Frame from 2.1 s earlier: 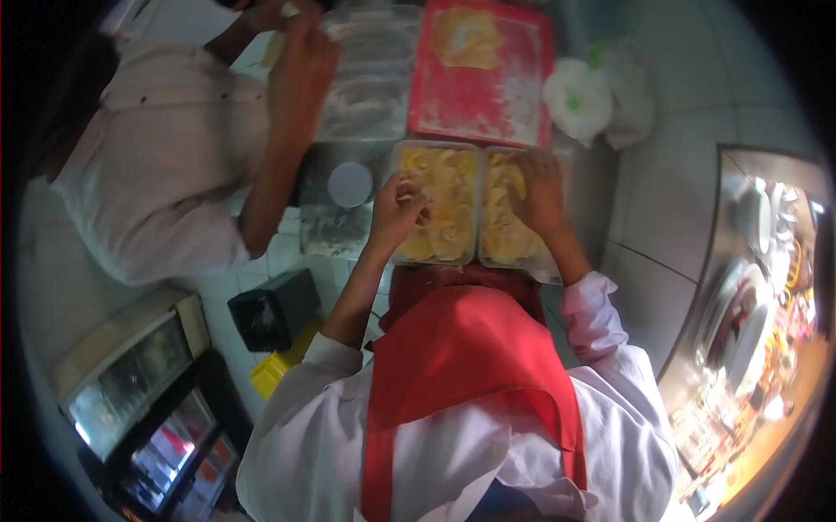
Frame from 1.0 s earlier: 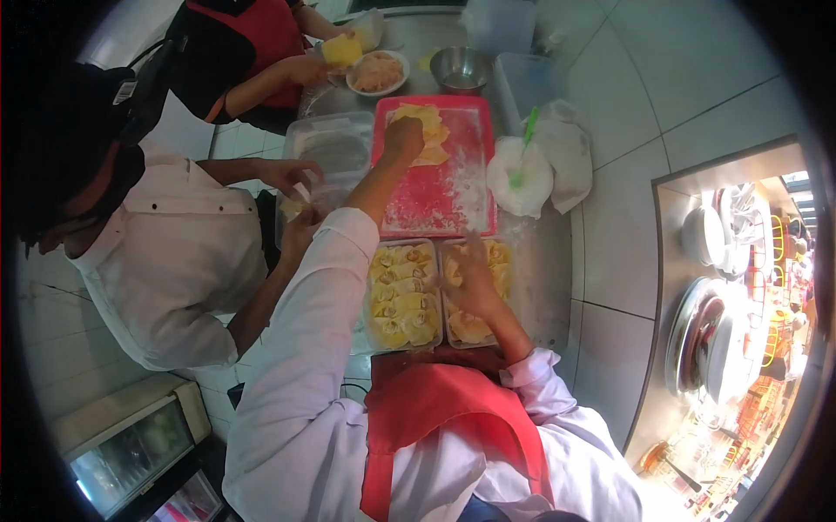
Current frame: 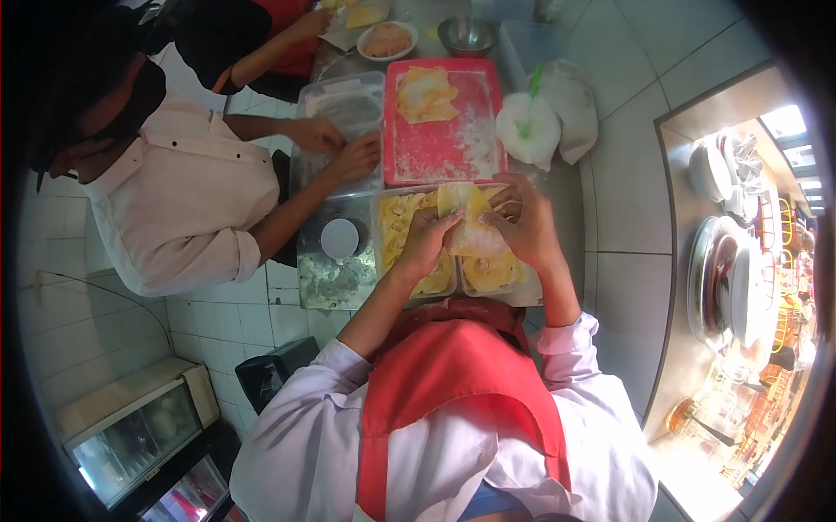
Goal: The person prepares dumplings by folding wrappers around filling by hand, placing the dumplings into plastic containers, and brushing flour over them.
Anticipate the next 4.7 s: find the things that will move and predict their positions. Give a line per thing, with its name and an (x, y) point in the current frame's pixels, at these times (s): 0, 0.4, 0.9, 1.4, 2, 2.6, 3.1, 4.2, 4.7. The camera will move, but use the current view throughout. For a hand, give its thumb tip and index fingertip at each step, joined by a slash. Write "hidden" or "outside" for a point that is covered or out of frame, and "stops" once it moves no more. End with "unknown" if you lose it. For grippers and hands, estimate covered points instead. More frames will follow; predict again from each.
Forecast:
yellow filled dumpling wrapper: (469, 215) (464, 211) (464, 210) (459, 210) (460, 221) (504, 245) (493, 241) hidden hidden
yellow filled dumpling wrapper: hidden hidden hidden hidden hidden hidden hidden (419, 84) (470, 116)
left hand: (457, 209)/(467, 208) (468, 211)/(472, 208) (466, 214)/(469, 203) (465, 214)/(468, 210) (464, 229)/(466, 221) (507, 258)/(496, 233) (435, 248)/(422, 231) (432, 90)/(430, 85) (459, 119)/(454, 121)
right hand: (487, 216)/(495, 173) (486, 218)/(488, 187) (492, 218)/(496, 191) (502, 215)/(498, 202) (484, 221)/(500, 185) (524, 233)/(522, 213) (503, 232)/(496, 210) (400, 228)/(396, 197) (476, 128)/(494, 105)

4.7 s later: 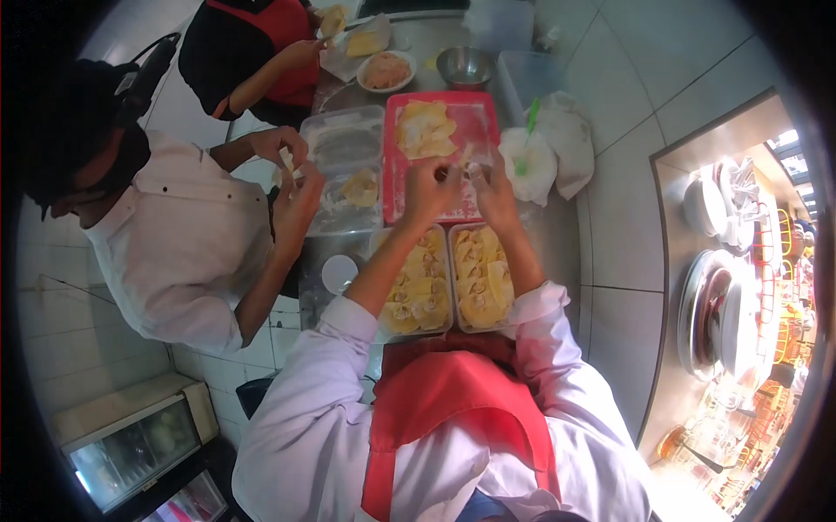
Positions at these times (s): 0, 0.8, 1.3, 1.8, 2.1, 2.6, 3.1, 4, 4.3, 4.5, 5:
yellow filled dumpling wrapper: (465, 158) (454, 256) (446, 266) (453, 281) (462, 281) (500, 321) (506, 310) (495, 284) hidden hidden hidden
left hand: (454, 162)/(450, 163) (466, 255)/(470, 253) (454, 260)/(457, 254) (456, 275)/(453, 272) (466, 287)/(468, 276) (500, 313)/(498, 288) (501, 303)/(500, 278) (492, 297)/(487, 276) (397, 269)/(394, 259) (361, 247)/(357, 242) (423, 136)/(419, 133)
right hand: (471, 171)/(490, 146) (478, 269)/(471, 238) (484, 269)/(482, 252) (482, 278)/(490, 256) (483, 269)/(501, 238) (515, 304)/(519, 287) (512, 284)/(511, 272) (514, 277)/(510, 264) (441, 277)/(435, 257) (352, 283)/(342, 260) (378, 280)/(369, 255)

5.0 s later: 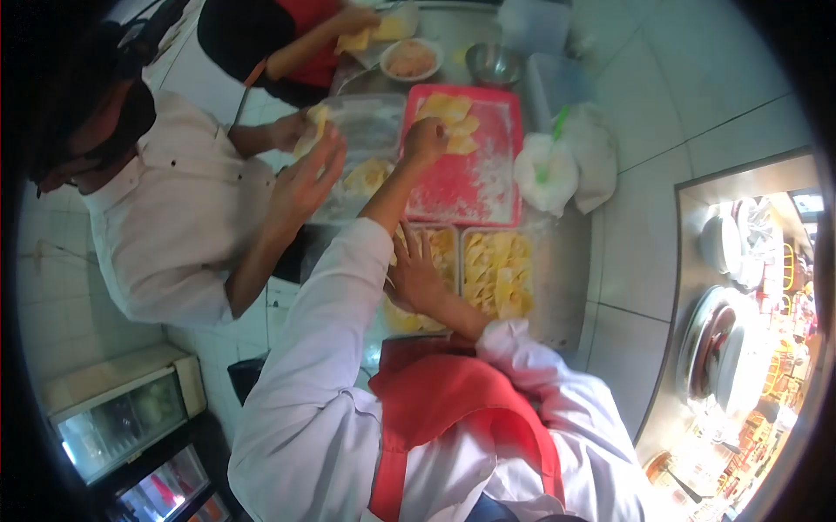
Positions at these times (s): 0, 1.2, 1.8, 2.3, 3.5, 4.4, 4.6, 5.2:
yellow filled dumpling wrapper: (431, 123) (469, 260) (480, 290) (472, 296) (463, 292) (458, 297) (458, 297) (474, 294)
left hand: (446, 131)/(442, 128) (468, 242)/(477, 238) (484, 270)/(483, 266) (477, 287)/(481, 279) (475, 290)/(479, 273) (461, 287)/(464, 286) (463, 292)/(464, 288) (475, 301)/(481, 288)
right hand: (386, 278)/(380, 251) (490, 259)/(508, 203) (489, 292)/(507, 249) (490, 305)/(486, 279) (489, 309)/(497, 273) (508, 294)/(497, 280) (503, 304)/(480, 284) (495, 288)/(512, 244)

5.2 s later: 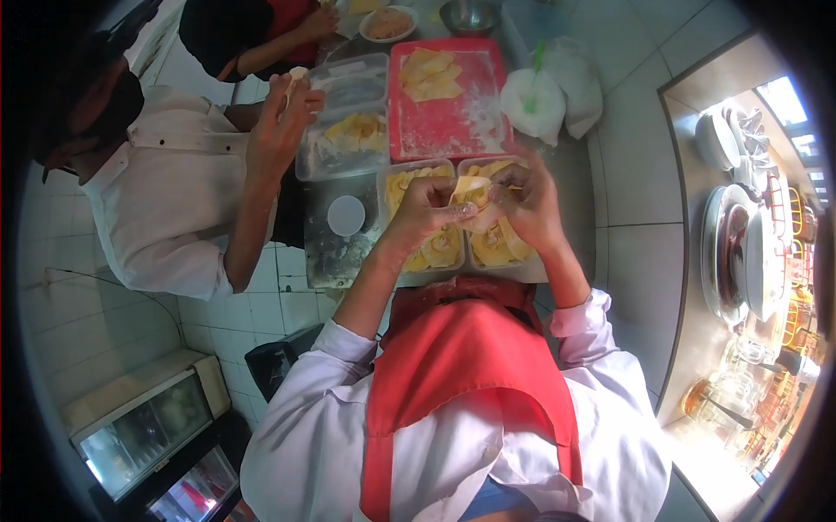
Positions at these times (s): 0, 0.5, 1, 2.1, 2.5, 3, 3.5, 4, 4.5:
green plastic spoon: (536, 70) (536, 70) (536, 70) (536, 70) (538, 75) (541, 81) (544, 87) (557, 120) (524, 239)
yellow filled dumpling wrapper: (472, 200) (518, 251) (525, 256) (521, 242) (521, 242) (521, 242) (521, 242) (521, 242) hidden
left hand: (473, 206)/(478, 195) (508, 243)/(505, 229) (524, 250)/(518, 236) (473, 223)/(467, 215) (453, 216)/(449, 214) (441, 199)/(437, 199) (424, 199)/(420, 199) (408, 206)/(404, 209) (404, 209)/(401, 210)
right hand: (492, 190)/(501, 144) (533, 234)/(536, 218) (526, 230)/(525, 213) (537, 108)/(528, 94) (548, 67)/(545, 64) (550, 73)/(552, 74) (562, 78)/(564, 75) (569, 128)/(575, 129) (545, 242)/(546, 239)

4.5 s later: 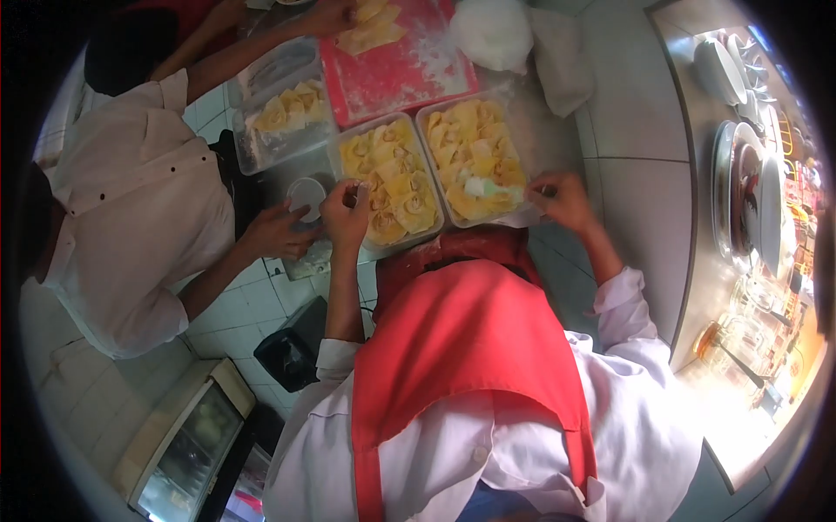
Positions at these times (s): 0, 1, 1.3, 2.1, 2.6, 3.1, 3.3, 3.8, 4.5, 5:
green plastic spoon: (507, 191) (479, 127) (484, 115) (528, 54) (538, 176) (531, 189) (526, 168) (513, 129) (516, 145) (504, 36)
right hand: (531, 188)/(532, 183) (493, 126)/(501, 124) (506, 115)/(511, 110) (538, 55)/(545, 55) (559, 187)/(563, 185) (542, 193)/(550, 193) (538, 174)/(545, 172) (528, 133)/(536, 133) (535, 144)/(541, 142) (518, 37)/(526, 33)

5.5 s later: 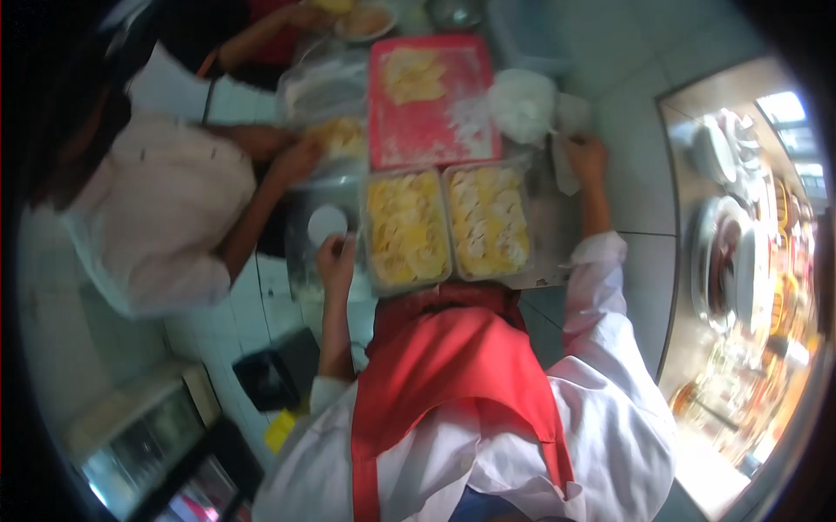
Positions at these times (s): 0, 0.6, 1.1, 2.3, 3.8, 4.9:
green plastic spoon: (550, 132) (420, 254) (420, 209) (446, 211) (538, 129) (529, 133)
left hand: (352, 234)/(350, 235) (365, 244)/(361, 240) (365, 245)/(361, 242) (365, 247)/(362, 243) (375, 192)/(371, 188) (335, 101)/(330, 97)
right hand: (559, 134)/(569, 135) (434, 251)/(440, 244) (429, 210)/(439, 206) (460, 208)/(467, 201) (558, 134)/(558, 127) (337, 239)/(324, 213)

